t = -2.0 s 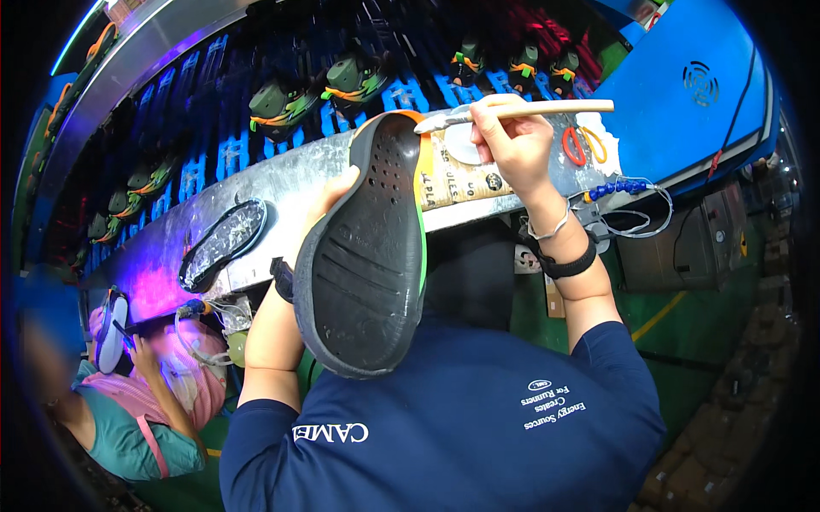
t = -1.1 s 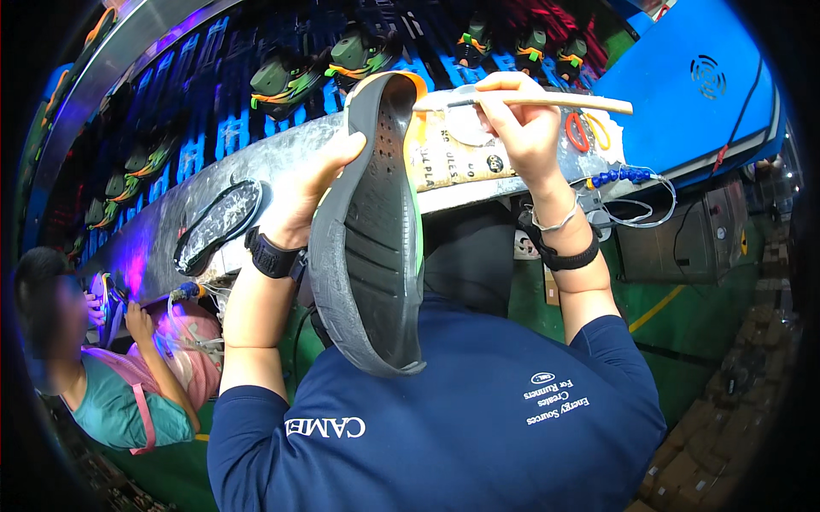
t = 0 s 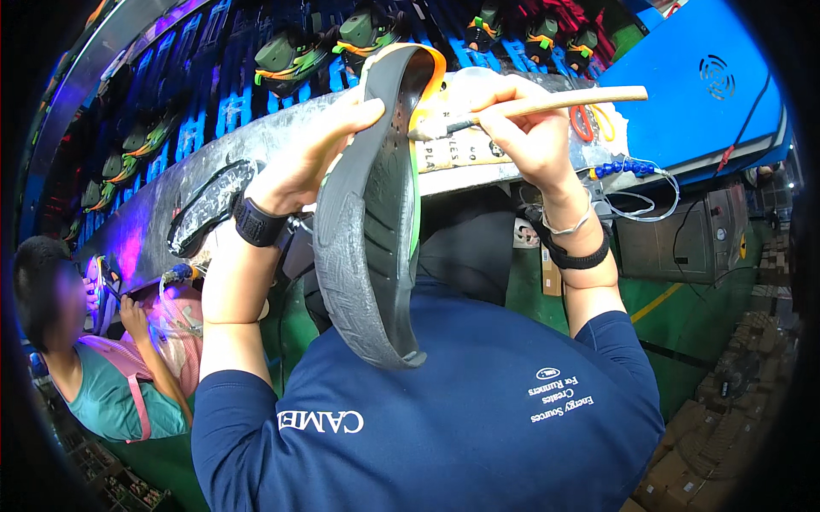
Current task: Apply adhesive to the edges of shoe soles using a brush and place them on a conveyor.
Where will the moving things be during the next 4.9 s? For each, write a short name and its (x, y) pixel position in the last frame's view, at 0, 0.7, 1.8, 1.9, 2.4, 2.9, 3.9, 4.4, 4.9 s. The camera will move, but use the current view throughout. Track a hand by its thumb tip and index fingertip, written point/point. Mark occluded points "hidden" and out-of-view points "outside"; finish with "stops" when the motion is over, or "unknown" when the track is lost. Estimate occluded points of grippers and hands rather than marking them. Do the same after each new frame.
wooden-handled glue brush: (530, 108) (521, 151) (610, 176) (603, 184) (595, 174) (587, 161) (506, 132) (531, 143) (593, 123)
black sole with orange heel: (375, 205) (365, 208) outside hidden hidden hidden hidden hidden hidden
left hand: (377, 109)/(398, 91) (396, 99)/(413, 112) unknown
right hand: (483, 119)/(482, 112) (470, 182)/(464, 171) (603, 168)/(593, 164) (600, 184)/(591, 179) (594, 175)/(583, 172) (588, 161)/(576, 156) (512, 132)/(499, 128) (530, 147)/(517, 142) (577, 116)/(570, 113)

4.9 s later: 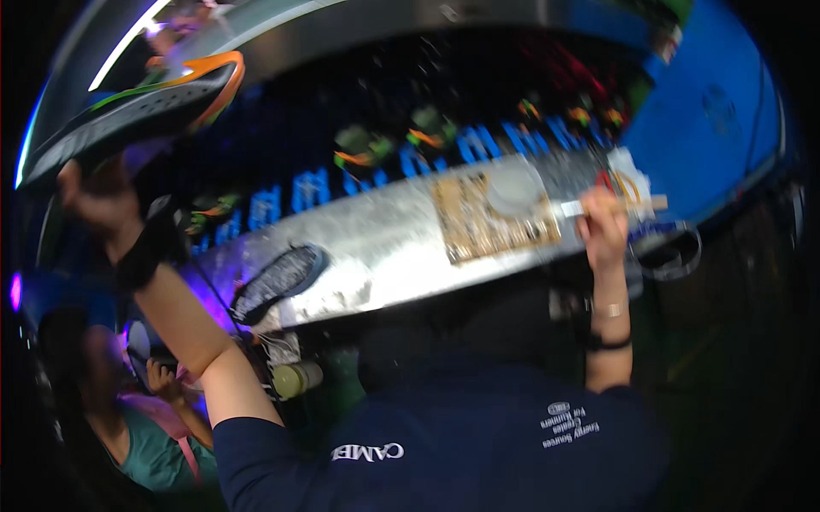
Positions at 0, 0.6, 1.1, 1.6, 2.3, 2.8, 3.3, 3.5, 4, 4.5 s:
wooden-handled glue brush: (607, 206) (553, 165) (564, 161) (554, 199) (556, 207) (549, 210) (549, 196) (557, 202) (554, 206) (564, 207)
black sole with orange heel: (138, 115) (438, 293) (408, 232) (401, 188) (397, 186) (404, 186) (429, 202) (427, 201) (438, 207) (442, 205)
left hand: (70, 175)/(90, 133) (407, 252)/(454, 256) (383, 238)/(393, 213) (430, 245)/(412, 190) (423, 233)/(410, 192) (408, 227)/(392, 184) (418, 202)/(402, 147) (419, 202)/(406, 151) (427, 201)/(423, 165) (437, 207)/(423, 171)
right hand: (592, 203)/(587, 200) (534, 174)/(538, 173) (545, 172)/(547, 172) (518, 213)/(516, 208) (527, 216)/(522, 212) (524, 217)/(518, 215) (518, 204)/(516, 199) (528, 212)/(526, 206) (514, 219)/(514, 215) (528, 215)/(531, 208)

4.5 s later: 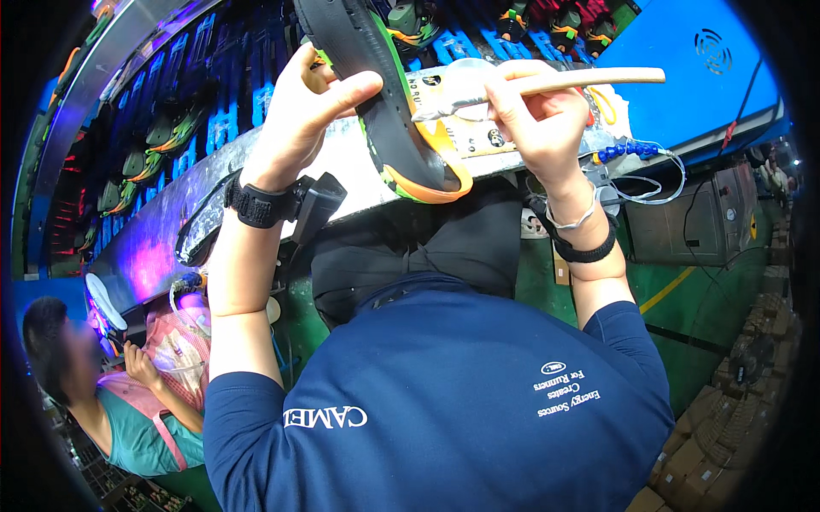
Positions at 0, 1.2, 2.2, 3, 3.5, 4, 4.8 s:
wooden-handled glue brush: (538, 84) (536, 95) (539, 30) (684, 150) (665, 190) (625, 140) (566, 90)
black sole with orange heel: (381, 83) (386, 98) (412, 116) outside hidden hidden hidden
left hand: (373, 82)/(357, 49) (375, 88)/(365, 55) (413, 136)/(385, 81) outside unknown
right hand: (490, 92)/(494, 83) (476, 120)/(478, 101) (475, 50)/(478, 36) (677, 142)/(669, 137) (655, 180)/(651, 175) (620, 137)/(615, 132) (559, 87)/(553, 82)

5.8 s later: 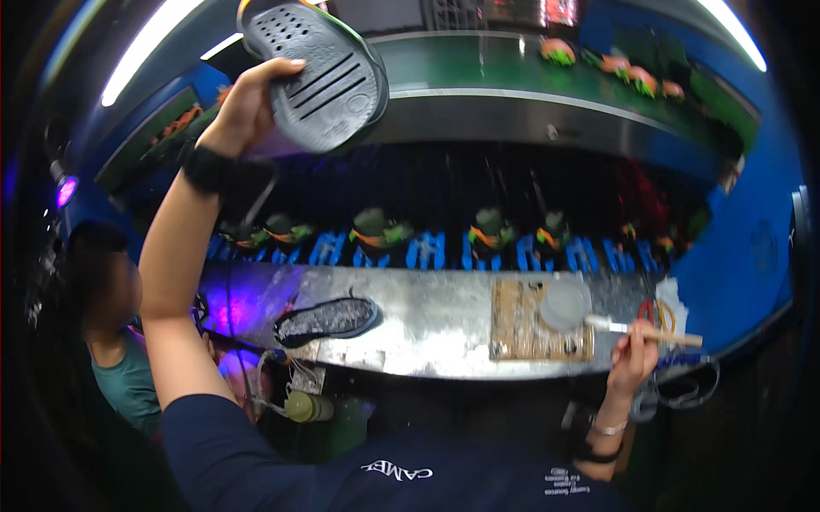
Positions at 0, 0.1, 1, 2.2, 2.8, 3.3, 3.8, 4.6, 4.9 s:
wooden-handled glue brush: (643, 333) (646, 318) (612, 277) (596, 298) (595, 324) (596, 312) (586, 344) (580, 365) (568, 390)
black sole with orange heel: (314, 70) (343, 165) (442, 344) (440, 384) (457, 388) (465, 389) (469, 385) (460, 384) (451, 385)
left hand: (288, 69)/(307, 71) (324, 129)/(356, 132) (418, 313)/(457, 314) (455, 316)/(474, 313) (462, 320)/(473, 315) (482, 332)/(496, 307) (491, 332)/(502, 290) (490, 335)/(504, 292) (490, 336)/(507, 297)
right hand: (639, 325)/(635, 322) (637, 314)/(634, 310) (590, 288)/(592, 285) (560, 306)/(560, 297) (563, 328)/(562, 325) (561, 316)/(564, 310) (545, 351)/(546, 348) (540, 380)/(536, 376) (530, 403)/(522, 400)

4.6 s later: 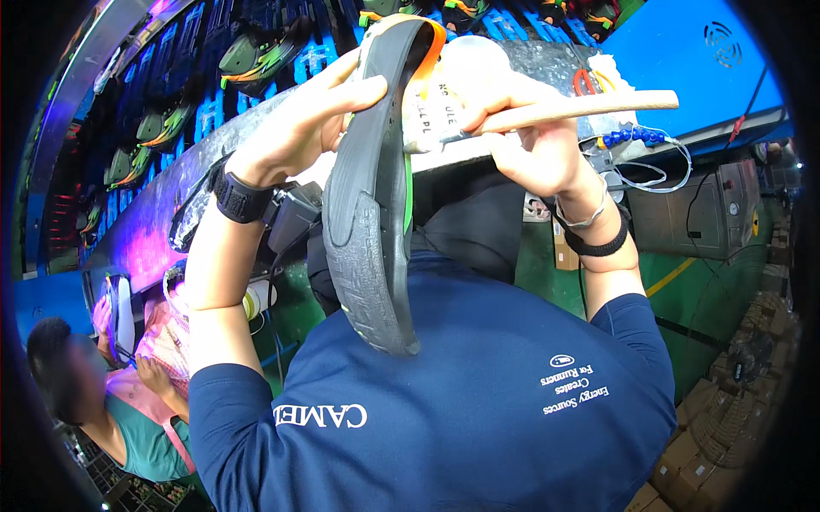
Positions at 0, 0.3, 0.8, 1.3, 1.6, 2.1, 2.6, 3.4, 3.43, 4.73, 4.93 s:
wooden-handled glue brush: (543, 113) (540, 147) (543, 155) (633, 144) (628, 143) (619, 127) (602, 106) (575, 94) (578, 97) (549, 50) (557, 54)
black sole with orange heel: hidden hidden hidden hidden hidden hidden hidden hidden hidden (350, 86) (343, 32)
left hand: (386, 85)/(397, 45) (385, 84)/(403, 49) (424, 86)/(437, 59) unknown
right hand: (488, 143)/(481, 138) (486, 178)/(472, 175) (495, 193)/(483, 189) (627, 147)/(620, 142) (623, 149)/(616, 135) (614, 132)/(605, 122) (603, 109)/(593, 98) (577, 102)/(563, 89) (580, 105)/(567, 92) (519, 58)/(521, 56) (524, 60)/(526, 61)

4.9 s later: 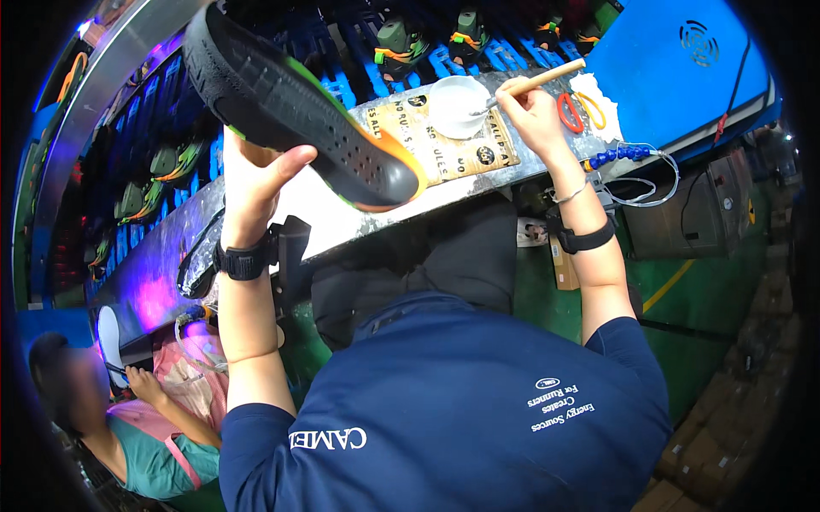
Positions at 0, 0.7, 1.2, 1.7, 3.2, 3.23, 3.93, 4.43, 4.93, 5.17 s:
wooden-handled glue brush: (530, 84) (515, 116) (510, 121) (506, 130) (510, 119) (505, 122) (501, 114) (510, 96) (507, 77) (508, 73)
black sole with orange heel: (301, 113) (284, 101) (287, 108) (297, 112) (345, 139) (345, 139) (361, 139) (377, 144) (387, 156) (390, 160)
left hand: (310, 149)/(275, 94) (328, 159)/(303, 118) (314, 154)/(295, 116) (317, 179)/(309, 140) (331, 118)/(301, 45) (329, 118)/(300, 48) (349, 127)/(328, 66) (377, 151)/(337, 64) (375, 157)/(354, 82) (377, 160)/(358, 86)
right hand: (498, 96)/(500, 96) (470, 132)/(467, 122) (473, 132)/(467, 125) (467, 142)/(461, 133) (459, 138)/(460, 132) (458, 142)/(458, 136) (442, 137)/(442, 126) (449, 110)/(454, 103) (446, 94)/(443, 82) (445, 88)/(446, 78)

